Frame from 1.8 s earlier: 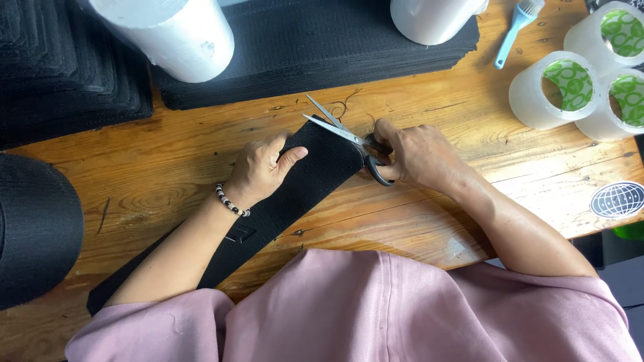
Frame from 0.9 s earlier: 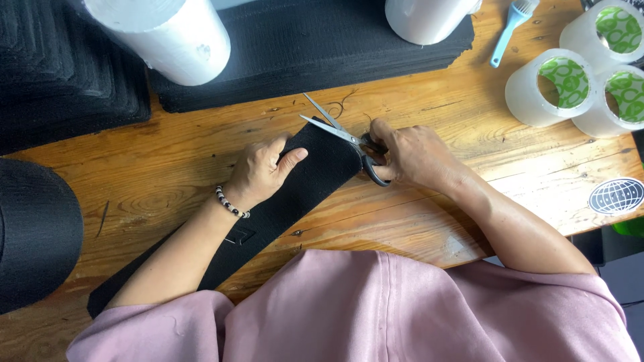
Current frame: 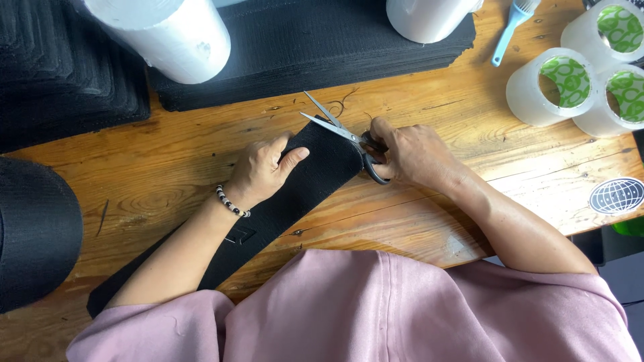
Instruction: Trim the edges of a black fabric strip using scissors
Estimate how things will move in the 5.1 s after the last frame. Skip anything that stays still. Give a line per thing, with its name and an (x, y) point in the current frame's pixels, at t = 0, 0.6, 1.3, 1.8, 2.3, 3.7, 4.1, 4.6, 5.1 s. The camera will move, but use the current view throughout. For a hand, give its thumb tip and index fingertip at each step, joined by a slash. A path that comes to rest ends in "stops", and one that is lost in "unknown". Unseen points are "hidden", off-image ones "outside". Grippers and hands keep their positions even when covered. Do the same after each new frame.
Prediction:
left hand: (301, 149)/(292, 142) (306, 153)/(295, 143) (307, 153)/(297, 144) (305, 152)/(296, 143) (307, 153)/(298, 145) (311, 156)/(299, 154) (312, 154)/(299, 154) (313, 154)/(298, 160) (314, 155)/(294, 163)

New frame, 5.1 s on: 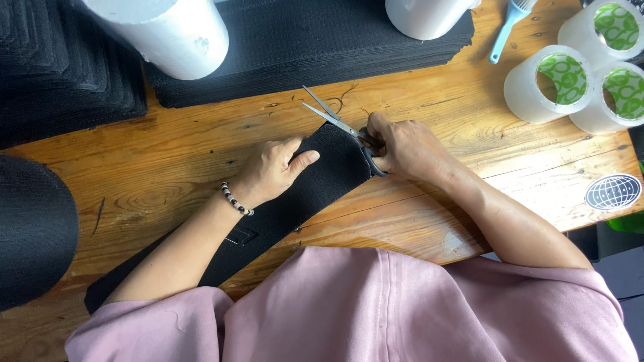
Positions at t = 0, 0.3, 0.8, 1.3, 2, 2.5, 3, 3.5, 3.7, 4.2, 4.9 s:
black-handled scissors: (354, 133) (353, 133) (366, 113) (357, 120) (354, 122) (354, 122) (353, 117) (359, 112) (360, 113) (361, 111) (365, 114)
black fabric strip: (243, 221) (244, 221) (245, 220) (236, 221) (217, 216) (216, 216) (215, 215) (216, 213) (216, 213) (216, 210) (216, 206)
left hand: (314, 152)/(293, 161) (314, 151)/(294, 161) (314, 152)/(297, 156) (306, 138)/(296, 149) (307, 127)/(292, 144) (305, 133)/(291, 149) (305, 130)/(289, 150) (306, 130)/(295, 137) (303, 134)/(298, 130) (305, 140)/(318, 137) (302, 136)/(313, 132)
right hand: (362, 160)/(376, 138) (367, 157)/(380, 141) (358, 152)/(363, 140) (351, 153)/(363, 151) (346, 153)/(357, 151) (346, 153)/(357, 149) (346, 151)/(355, 146) (346, 151)/(354, 143) (346, 149)/(352, 143) (347, 149)/(353, 141) (354, 150)/(355, 145)

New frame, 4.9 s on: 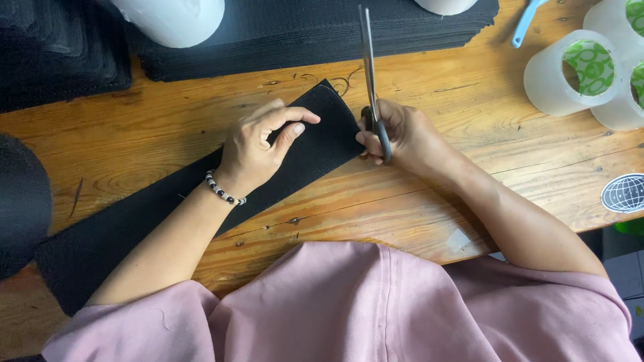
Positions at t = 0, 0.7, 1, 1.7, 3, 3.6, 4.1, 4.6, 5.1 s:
black-handled scissors: (373, 100) (374, 95) (369, 100) (374, 97) (349, 125) stops
black fabric strip: (205, 196) (193, 192) (195, 194) (198, 192) (188, 187) stops
left hand: (303, 121)/(316, 117) (284, 103)/(297, 99) (291, 110)/(306, 104) (299, 115)/(310, 107) (269, 92)/(280, 85) stops
right hand: (359, 140)/(361, 134) (359, 138)/(367, 136) (366, 140)/(380, 139) (368, 137)/(377, 138) (348, 161)/(361, 165) (350, 161)/(363, 165) (349, 160)/(364, 171) stops

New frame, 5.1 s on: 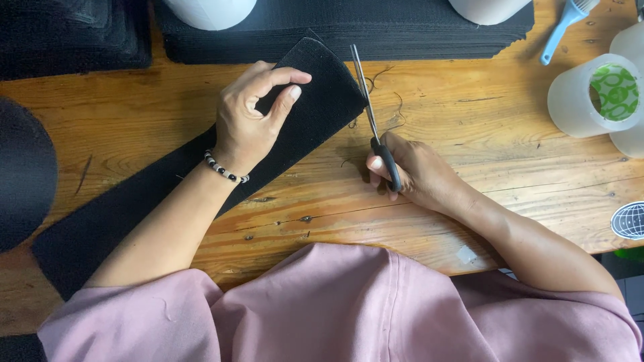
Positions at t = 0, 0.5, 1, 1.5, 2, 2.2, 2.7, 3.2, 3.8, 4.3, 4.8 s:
right hand: (368, 160)/(379, 174) (372, 163)/(380, 177) (369, 161)/(382, 174) (381, 155)/(381, 170) (374, 163)/(368, 175) (374, 163)/(368, 175) (371, 162)/(367, 175) (369, 163)/(366, 176) (369, 164)/(367, 174) (369, 163)/(370, 175) (366, 163)/(375, 182)

